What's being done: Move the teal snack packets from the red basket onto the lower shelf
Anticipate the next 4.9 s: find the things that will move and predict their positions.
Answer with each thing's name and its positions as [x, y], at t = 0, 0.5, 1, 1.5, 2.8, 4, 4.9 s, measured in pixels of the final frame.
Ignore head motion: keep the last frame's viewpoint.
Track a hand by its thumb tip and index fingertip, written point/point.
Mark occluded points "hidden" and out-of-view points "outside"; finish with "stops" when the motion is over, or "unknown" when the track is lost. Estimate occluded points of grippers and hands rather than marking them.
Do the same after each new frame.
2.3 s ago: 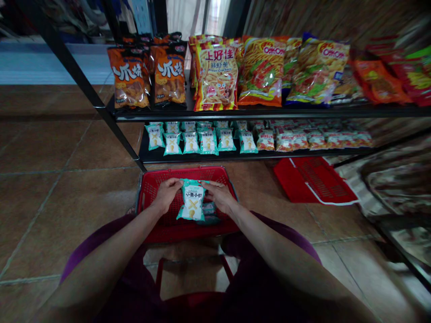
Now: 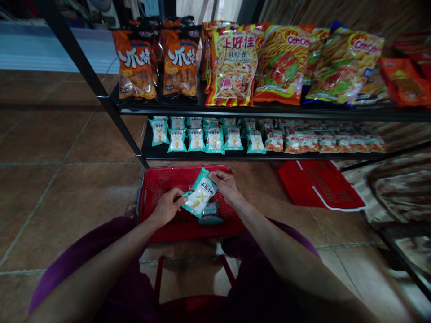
teal and white snack packet: [201, 194] [197, 195] [190, 189] [190, 188] [180, 182] [188, 184] [200, 183]
left hand: [187, 199]/[184, 199] [188, 197]/[187, 193] [190, 188]/[189, 186] [191, 189]/[190, 185] [178, 183]/[179, 179] [182, 180]/[183, 179] [182, 182]/[184, 184]

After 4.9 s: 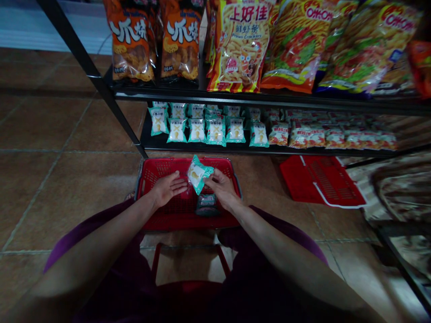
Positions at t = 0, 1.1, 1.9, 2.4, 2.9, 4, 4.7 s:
teal and white snack packet: [199, 174] [179, 178] [178, 175] [183, 174] [179, 176] [175, 181] [182, 180]
left hand: [180, 173]/[182, 175] [171, 163]/[178, 165] [166, 161]/[173, 162] [162, 161]/[170, 163] [162, 163]/[164, 162] [161, 167]/[159, 167] [165, 170]/[166, 169]
right hand: [203, 179]/[209, 181] [187, 198]/[185, 200] [193, 183]/[196, 186] [193, 185]/[199, 185] [189, 189]/[192, 185] [191, 187]/[193, 188] [198, 181]/[204, 178]

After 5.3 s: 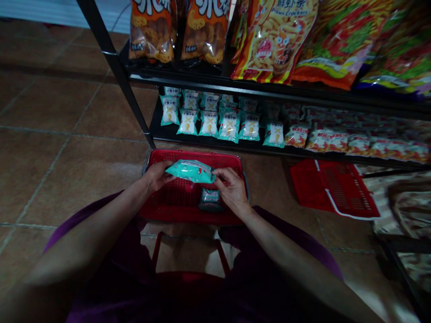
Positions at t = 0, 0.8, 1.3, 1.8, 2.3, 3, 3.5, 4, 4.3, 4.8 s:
teal and white snack packet: [191, 171] [197, 167] [198, 168] [193, 171] [193, 166] [193, 165] [198, 174] [201, 176] [201, 178] [189, 171]
left hand: [173, 163]/[174, 163] [178, 162]/[177, 160] [179, 162]/[177, 161] [177, 159]/[176, 160] [176, 153]/[177, 154] [189, 168]/[184, 158] [195, 178]/[192, 171] [195, 177]/[195, 176] [196, 177]/[198, 179] [184, 170]/[188, 170]
right hand: [214, 177]/[213, 176] [209, 179]/[213, 182] [215, 174]/[218, 179] [207, 181]/[211, 180] [203, 184]/[206, 179] [198, 188]/[200, 181] [213, 166]/[213, 168] [214, 165]/[216, 167] [215, 166]/[216, 167] [204, 173]/[205, 173]

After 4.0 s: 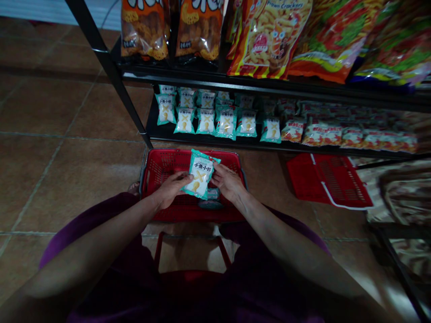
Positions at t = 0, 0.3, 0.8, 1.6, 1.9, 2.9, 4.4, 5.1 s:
teal and white snack packet: [200, 175] [200, 177] [188, 170] [192, 168] [187, 164] [184, 175] [193, 158] [176, 142]
left hand: [195, 176]/[194, 175] [195, 177]/[198, 178] [183, 170]/[186, 170] [189, 169]/[192, 168] [184, 166]/[187, 166] [182, 178]/[179, 174] [184, 170]/[181, 168] [169, 128]/[170, 129]
right hand: [213, 164]/[215, 165] [214, 164]/[214, 165] [203, 171]/[204, 172] [199, 182]/[203, 181] [201, 178]/[201, 177] [192, 167]/[194, 167] [199, 147]/[200, 147] [178, 129]/[179, 131]

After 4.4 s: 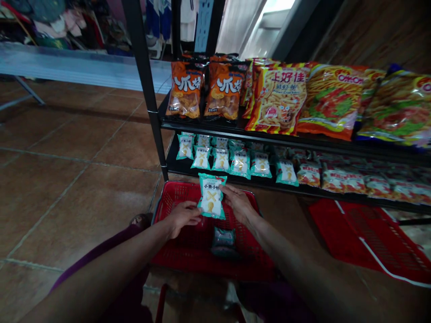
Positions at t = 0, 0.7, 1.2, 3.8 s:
teal and white snack packet: [211, 196] [195, 179] [187, 172] [182, 150]
left hand: [203, 208]/[198, 205] [189, 165]/[190, 166] unknown
right hand: [218, 186]/[219, 186] [197, 167]/[198, 168] [191, 178]/[192, 176] [188, 140]/[187, 141]

